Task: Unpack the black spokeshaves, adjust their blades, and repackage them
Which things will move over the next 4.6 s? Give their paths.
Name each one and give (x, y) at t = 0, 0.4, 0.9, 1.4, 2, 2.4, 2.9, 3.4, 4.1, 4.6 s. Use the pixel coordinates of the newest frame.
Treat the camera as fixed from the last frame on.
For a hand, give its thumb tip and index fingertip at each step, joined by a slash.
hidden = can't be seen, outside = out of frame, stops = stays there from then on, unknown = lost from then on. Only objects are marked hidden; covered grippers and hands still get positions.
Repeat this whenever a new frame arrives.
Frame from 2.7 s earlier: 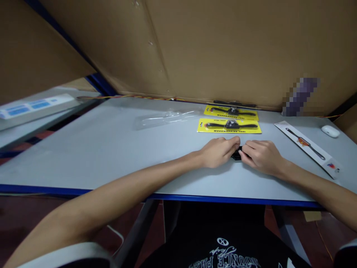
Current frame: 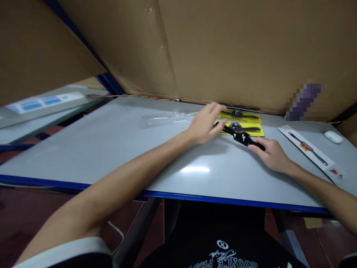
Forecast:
black spokeshave: (242, 138) (252, 126) (250, 130) (246, 146) (235, 162) (235, 163) (227, 156) (238, 144) (240, 146) (254, 148)
clear plastic blister cover: (170, 118) (175, 117) (187, 123) (215, 157) (229, 164) (231, 166) (227, 157) (237, 146) (239, 147) (255, 146)
white and yellow backing card: (308, 150) (308, 150) (308, 150) (308, 150) (308, 150) (308, 150) (308, 150) (308, 150) (334, 154) (234, 148)
left hand: (223, 121)/(223, 114) (190, 119)/(185, 115) (205, 108)/(208, 127) (239, 140)/(235, 159) (242, 143)/(242, 155) (239, 171)/(244, 165) (237, 152)/(245, 146) (221, 131)/(212, 137) (230, 149)/(224, 142) (217, 111)/(221, 108)
right hand: (249, 145)/(252, 150) (257, 136)/(258, 141) (256, 139)/(259, 143) (257, 149)/(251, 147) (249, 159)/(243, 149) (255, 156)/(250, 148) (248, 153)/(239, 139) (267, 132)/(262, 131) (288, 130)/(284, 128) (253, 157)/(243, 160)

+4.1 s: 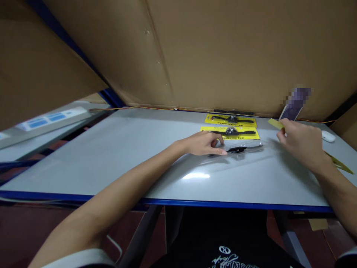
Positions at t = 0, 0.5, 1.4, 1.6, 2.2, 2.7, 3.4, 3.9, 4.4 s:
black spokeshave: (237, 150) (250, 150) (241, 143) (242, 145) (243, 144) (244, 144) (246, 143) stops
clear plastic blister cover: (236, 150) (251, 149) (239, 146) (240, 147) (241, 146) (242, 146) (244, 146) stops
white and yellow backing card: (322, 153) (228, 152) (177, 122) (178, 130) (175, 138) (175, 141) (177, 143) (178, 141) (180, 141)
left hand: (228, 153)/(222, 147) (213, 118)/(216, 115) (201, 121)/(182, 123) (202, 129)/(183, 130) (198, 137)/(181, 138) (199, 139)/(183, 140) (201, 141)/(187, 140) (202, 137)/(191, 140) (204, 136)/(191, 136)
right hand: (282, 131)/(279, 130) (250, 160)/(240, 163) (246, 152)/(243, 141) (246, 153)/(241, 136) (245, 153)/(243, 136) (246, 152)/(244, 135) (248, 151)/(246, 135) stops

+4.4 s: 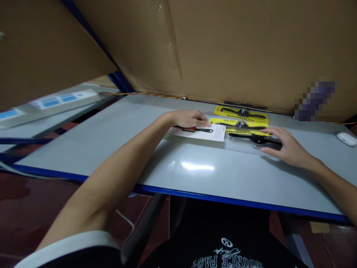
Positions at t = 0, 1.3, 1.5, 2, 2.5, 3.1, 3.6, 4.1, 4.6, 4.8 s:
black spokeshave: (258, 139) (258, 143) (257, 144) (258, 144) (255, 137) (259, 139) (263, 138) (274, 140) hidden hidden
clear plastic blister cover: (255, 141) (256, 146) (256, 147) (257, 149) (255, 140) (260, 144) (263, 143) (274, 143) hidden hidden
white and yellow backing card: (189, 131) (205, 140) (211, 143) (214, 145) (210, 134) (220, 135) (225, 132) (235, 135) (244, 142) (244, 140)
left hand: (212, 128)/(199, 128) (226, 131)/(217, 136) (231, 132)/(223, 137) (234, 132)/(225, 139) (229, 127)/(220, 127) (232, 130)/(218, 131) (221, 123)/(203, 124) (224, 125)/(211, 126) (233, 131)/(219, 131) (231, 128)/(216, 130)
right hand: (260, 148)/(258, 133) (258, 152)/(257, 139) (258, 153)/(257, 139) (257, 154)/(255, 140) (269, 148)/(268, 132) (262, 148)/(264, 136) (266, 146)/(267, 136) (268, 145)/(269, 134) (263, 147)/(263, 135) (264, 144)/(264, 135)

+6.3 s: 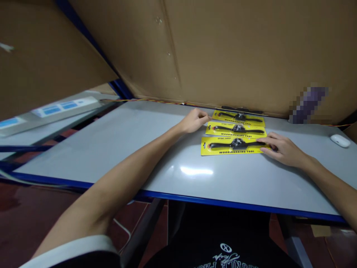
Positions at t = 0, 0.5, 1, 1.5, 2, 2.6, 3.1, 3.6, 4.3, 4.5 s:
black spokeshave: (239, 145) (238, 145) (238, 147) (238, 146) (240, 145) (242, 140) hidden hidden hidden (238, 131)
clear plastic blister cover: (238, 146) (237, 146) (237, 148) (238, 146) (239, 146) (241, 141) hidden hidden hidden (238, 132)
white and yellow backing card: (238, 147) (236, 146) (235, 148) (236, 147) (237, 147) (240, 144) (236, 140) (235, 140) (234, 135) (236, 135)
left hand: (210, 118)/(201, 123) (212, 126)/(202, 131) (213, 128)/(201, 132) (209, 133)/(200, 138) (213, 132)/(202, 138) (215, 141)/(203, 141) (215, 133)/(199, 137) (214, 134)/(203, 139) (211, 129)/(197, 131) (209, 129)/(197, 129)
right hand: (261, 148)/(254, 142) (261, 148)/(258, 145) (260, 150)/(257, 147) (259, 149)/(253, 147) (260, 146)/(256, 148) (262, 141)/(263, 148) (261, 141)/(262, 135) (261, 144)/(259, 136) (261, 142)/(269, 139) (262, 145)/(275, 148)

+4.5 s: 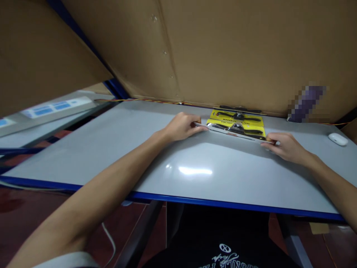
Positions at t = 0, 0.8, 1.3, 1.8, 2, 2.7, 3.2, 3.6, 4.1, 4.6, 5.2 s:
black spokeshave: (237, 130) hidden hidden (254, 140) (263, 139) (252, 143) (242, 138) (241, 135) (240, 137) (240, 136) (237, 141)
clear plastic blister cover: (237, 132) (258, 139) (270, 142) (256, 146) (265, 147) (254, 148) (243, 142) (240, 138) (238, 140) stops
white and yellow backing card: (234, 134) (231, 136) (231, 138) (215, 134) (222, 140) (214, 139) (205, 134) (169, 123) stops
left hand: (208, 129)/(195, 129) (206, 129)/(192, 129) (205, 130)/(195, 134) (181, 122)/(168, 123) (175, 109)/(164, 116) (211, 125)/(206, 131) (203, 123)/(191, 128) (170, 114)/(166, 115) (191, 119)/(191, 116) (213, 136)/(212, 131) (205, 139)/(204, 141)
right hand: (261, 144)/(274, 147) (261, 147)/(269, 146) (262, 144)/(259, 137) (268, 141)/(268, 138) (271, 139)/(273, 136) (260, 139)/(264, 141) (259, 139)/(266, 140) (265, 136)/(269, 136) (260, 144)/(270, 142) (264, 140)/(271, 145) (262, 146)/(256, 145)

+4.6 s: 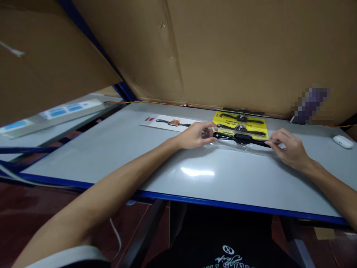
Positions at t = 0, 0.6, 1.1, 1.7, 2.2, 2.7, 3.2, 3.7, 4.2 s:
black spokeshave: (243, 138) (240, 142) (239, 147) (239, 147) (239, 147) (239, 147) (239, 147) (240, 148) (239, 151)
clear plastic blister cover: (242, 141) (241, 143) (240, 146) (283, 150) (280, 148) (294, 143) (308, 142) (315, 145) (315, 145)
left hand: (216, 137)/(216, 133) (208, 140)/(207, 143) (219, 147)/(208, 144) (186, 111)/(183, 121) (192, 120)/(191, 120) (192, 120)/(192, 116) (220, 147)/(219, 141) (222, 152)/(223, 149) (216, 132)/(218, 132)
right hand: (267, 142)/(274, 147) (265, 148)/(259, 147) (260, 155)/(253, 146) (295, 146)/(287, 135) (264, 152)/(257, 146) (285, 142)/(282, 141) (276, 141)/(274, 139) (281, 139)/(279, 136) (266, 141)/(257, 138)

